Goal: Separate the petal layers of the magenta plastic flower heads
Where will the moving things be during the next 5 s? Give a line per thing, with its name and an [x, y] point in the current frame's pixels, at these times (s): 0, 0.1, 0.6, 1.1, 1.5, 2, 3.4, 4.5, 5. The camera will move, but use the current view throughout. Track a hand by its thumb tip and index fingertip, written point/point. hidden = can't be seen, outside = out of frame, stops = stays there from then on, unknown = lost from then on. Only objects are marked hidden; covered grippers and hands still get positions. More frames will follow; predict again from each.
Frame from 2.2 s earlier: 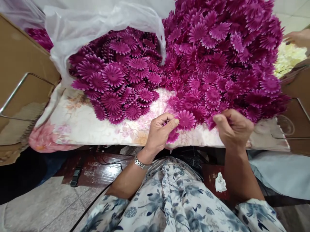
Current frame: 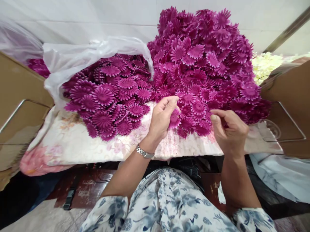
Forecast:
magenta flower head stack: [174, 119] [177, 126] [173, 134] [173, 140] [173, 138] [175, 141] [171, 141] [177, 141] [181, 143]
left hand: [179, 99]/[180, 99] [177, 107]/[181, 108] [174, 136]/[176, 125] [177, 141]/[177, 130] [176, 138]/[176, 128] [177, 140]/[177, 131] [174, 139]/[177, 130] [179, 137]/[178, 129] [183, 138]/[184, 132]
right hand: [209, 118]/[207, 112] [191, 127]/[191, 123] [174, 137]/[174, 134] [175, 138]/[174, 140] [195, 111]/[201, 96] [179, 127]/[181, 129] [171, 137]/[172, 141] [261, 135]/[268, 126] unknown

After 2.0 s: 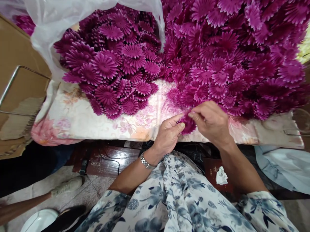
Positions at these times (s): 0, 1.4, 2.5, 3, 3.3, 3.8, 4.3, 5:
magenta flower head stack: [187, 124] [183, 124] [189, 124] [194, 127] [188, 124] [181, 122] [178, 121] [177, 129]
left hand: [191, 123]/[190, 113] [187, 122]/[190, 112] [193, 120]/[191, 111] [197, 122]/[197, 116] [187, 118]/[192, 113] [181, 117]/[184, 111] [174, 116]/[179, 109] [182, 127]/[185, 118]
right hand: [194, 108]/[195, 112] [182, 120]/[183, 124] [290, 126]/[303, 117] unknown

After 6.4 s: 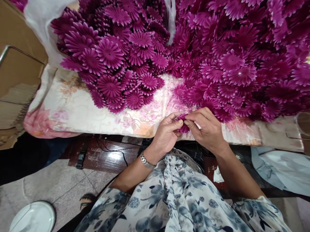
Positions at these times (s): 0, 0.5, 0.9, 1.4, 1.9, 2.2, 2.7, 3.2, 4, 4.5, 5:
magenta flower head stack: [184, 124] [185, 124] [184, 126] [183, 121] [176, 118] [174, 121] [176, 132] [176, 136] stops
magenta petal layers: hidden hidden hidden hidden [187, 119] [195, 119] [191, 114] [195, 113] [194, 117] [196, 116] [195, 115]
magenta petal layer: hidden hidden hidden hidden hidden hidden hidden hidden [281, 60] [273, 63] hidden
left hand: [186, 121]/[184, 113] [188, 124]/[189, 117] [182, 124]/[183, 118] [179, 119]/[178, 116] [174, 115]/[176, 113] [172, 117]/[172, 112] [194, 117]/[189, 122] [195, 119]/[187, 126] [191, 116]/[184, 119] [194, 114]/[186, 118] [191, 118]/[189, 119]
right hand: [187, 121]/[185, 121] [186, 122]/[189, 118] [188, 122]/[186, 118] [189, 120]/[188, 111] [192, 121]/[192, 119] [196, 119]/[196, 112] [194, 116]/[194, 109] [195, 116]/[194, 119] [267, 73]/[259, 74] [270, 64]/[279, 65] [196, 116]/[195, 106]

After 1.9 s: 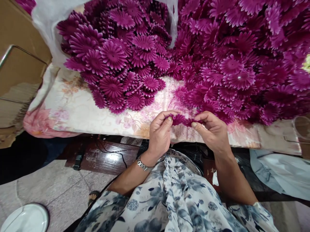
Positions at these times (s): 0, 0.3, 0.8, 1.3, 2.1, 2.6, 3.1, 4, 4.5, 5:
magenta flower head stack: [177, 120] [175, 122] [177, 134] [177, 138] [178, 136] [178, 136] [178, 138] [175, 138] [175, 136] hidden
magenta petal layers: [187, 121] [195, 120] [192, 116] [196, 115] [195, 119] [197, 118] [196, 117] [187, 119] [186, 116] [193, 122]
magenta petal layer: hidden hidden hidden hidden [278, 66] [271, 68] hidden hidden hidden hidden
left hand: [175, 116]/[177, 115] [173, 118]/[174, 114] [194, 118]/[189, 124] [196, 121]/[188, 128] [192, 118]/[185, 121] [195, 116]/[187, 119] [192, 120]/[190, 121] [190, 119]/[184, 124] [188, 116]/[181, 121] [193, 122]/[188, 123]
right hand: [192, 123]/[193, 121] [197, 121]/[197, 114] [195, 118]/[195, 111] [196, 118]/[195, 121] [265, 77]/[258, 78] [268, 69]/[276, 70] [197, 118]/[196, 108] [222, 106]/[223, 102] [205, 111]/[210, 122] [192, 118]/[200, 127]

